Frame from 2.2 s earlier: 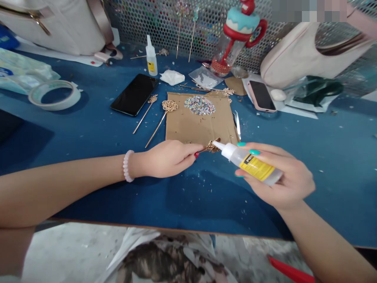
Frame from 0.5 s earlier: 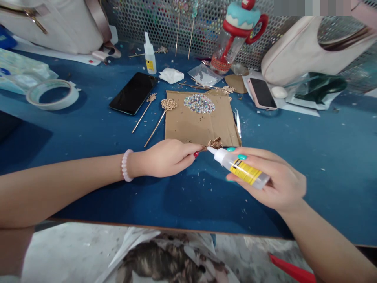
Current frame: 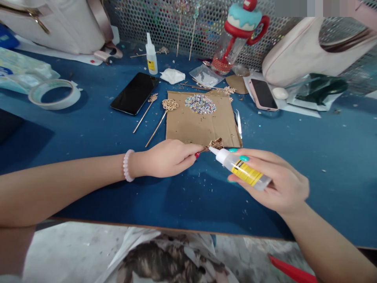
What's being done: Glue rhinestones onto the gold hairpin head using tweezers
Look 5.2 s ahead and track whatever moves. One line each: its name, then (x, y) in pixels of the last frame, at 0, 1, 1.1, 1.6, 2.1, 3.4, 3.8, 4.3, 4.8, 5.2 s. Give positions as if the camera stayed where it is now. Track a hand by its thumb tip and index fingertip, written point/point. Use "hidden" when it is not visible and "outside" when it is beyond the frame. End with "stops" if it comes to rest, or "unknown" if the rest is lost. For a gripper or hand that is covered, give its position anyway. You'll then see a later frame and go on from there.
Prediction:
glue bottle with yellow label: (242, 170) (240, 172) (240, 172) (241, 173) (247, 170) (251, 168) (250, 169) (250, 170) (246, 173) (242, 173)
right hand: (226, 173)/(236, 164) (228, 172)/(236, 169) (228, 173)/(236, 169) (227, 174)/(236, 169) (230, 171)/(240, 164) (230, 171)/(246, 156) (230, 171)/(243, 159) (230, 172)/(243, 160) (228, 172)/(239, 164) (226, 173)/(238, 168)

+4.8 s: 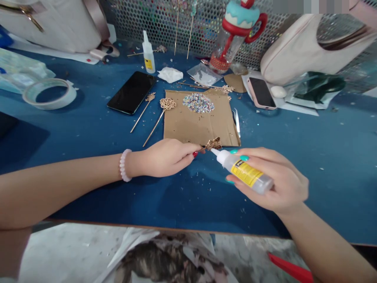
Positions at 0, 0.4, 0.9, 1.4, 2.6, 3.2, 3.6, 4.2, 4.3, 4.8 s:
right hand: (225, 171)/(237, 162) (224, 172)/(235, 166) (224, 175)/(231, 167) (224, 173)/(233, 167) (227, 173)/(243, 157) (228, 174)/(245, 158) (225, 170)/(241, 153) (224, 174)/(245, 152) (224, 173)/(246, 150) (225, 175)/(243, 153)

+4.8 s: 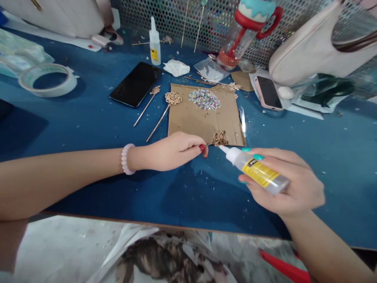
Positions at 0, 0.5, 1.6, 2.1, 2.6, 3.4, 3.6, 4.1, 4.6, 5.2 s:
glue bottle with yellow label: (256, 171) (255, 168) (261, 170) (260, 168) (258, 169) (263, 168) (264, 166) (269, 163) stops
right hand: (230, 175)/(255, 153) (229, 171)/(253, 155) (233, 174)/(256, 156) (233, 172)/(257, 154) (232, 173)/(254, 156) (234, 172)/(264, 149) (236, 170)/(264, 148) (239, 167)/(266, 147) (242, 167)/(268, 147) (237, 170)/(264, 148)

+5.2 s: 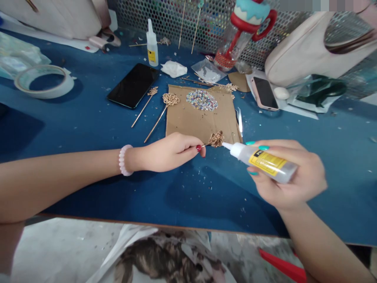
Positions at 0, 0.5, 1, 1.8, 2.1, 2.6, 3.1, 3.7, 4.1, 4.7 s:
glue bottle with yellow label: (262, 162) (263, 159) (261, 159) (254, 164) (248, 166) (260, 165) (257, 140) (262, 123) (270, 114) (260, 118)
gold hairpin with ornate head: (212, 141) (213, 143) (213, 144) (213, 145) (213, 144) (213, 145) (210, 128) (196, 83) (199, 84) (189, 126)
left hand: (198, 148)/(202, 158) (199, 150)/(201, 159) (199, 151)/(200, 161) (199, 152)/(201, 161) (199, 152)/(202, 162) (199, 152)/(202, 161) (196, 135)/(203, 147) (182, 96)/(180, 110) (184, 92)/(177, 117) (189, 136)/(183, 135)
right hand: (234, 169)/(259, 148) (235, 168)/(261, 146) (237, 167)/(263, 148) (229, 173)/(251, 151) (227, 175)/(249, 153) (236, 170)/(260, 151) (249, 148)/(271, 134) (276, 123)/(260, 119) (277, 117)/(270, 108) (264, 116)/(266, 113)

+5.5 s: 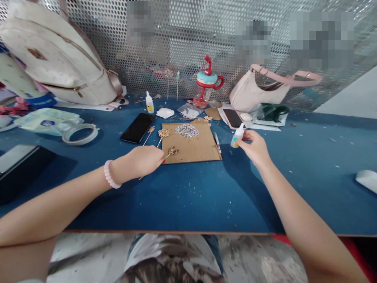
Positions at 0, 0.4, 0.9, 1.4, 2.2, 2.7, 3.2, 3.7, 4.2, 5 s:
gold hairpin with ornate head: (168, 154) (165, 156) (157, 157) (167, 159) (181, 161) (181, 161) (182, 160) (182, 160) (176, 168) (176, 168)
small clear bag of white beads: (189, 111) (189, 111) (189, 111) (189, 111) (189, 111) (189, 111) (189, 111) (194, 98) (174, 106) (155, 118)
left hand: (167, 162)/(156, 165) (157, 163)/(150, 167) (150, 167)/(143, 167) unknown
right hand: (235, 136)/(237, 134) (237, 136)/(239, 134) (237, 135)/(239, 134) (239, 134)/(242, 131) (237, 140)/(241, 127) (194, 122)/(195, 116) (193, 111)/(196, 107) (200, 96)/(204, 92) (188, 91)/(186, 92) (169, 119)/(158, 115)

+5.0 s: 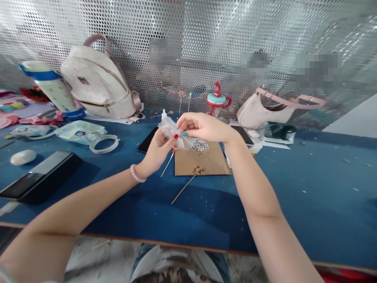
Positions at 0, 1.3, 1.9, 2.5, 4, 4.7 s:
small clear bag of white beads: (175, 134) (172, 131) (177, 142) (175, 142) (173, 143) (173, 144)
left hand: (180, 135)/(176, 131) (178, 135)/(175, 137) (178, 137)/(178, 145) (177, 136)/(174, 145) (175, 137)/(172, 147) (174, 137)/(170, 146)
right hand: (186, 135)/(177, 131) (179, 140)/(183, 141) (176, 149)/(180, 147) (173, 147)/(178, 146) (181, 143)/(174, 146) (181, 143)/(175, 144)

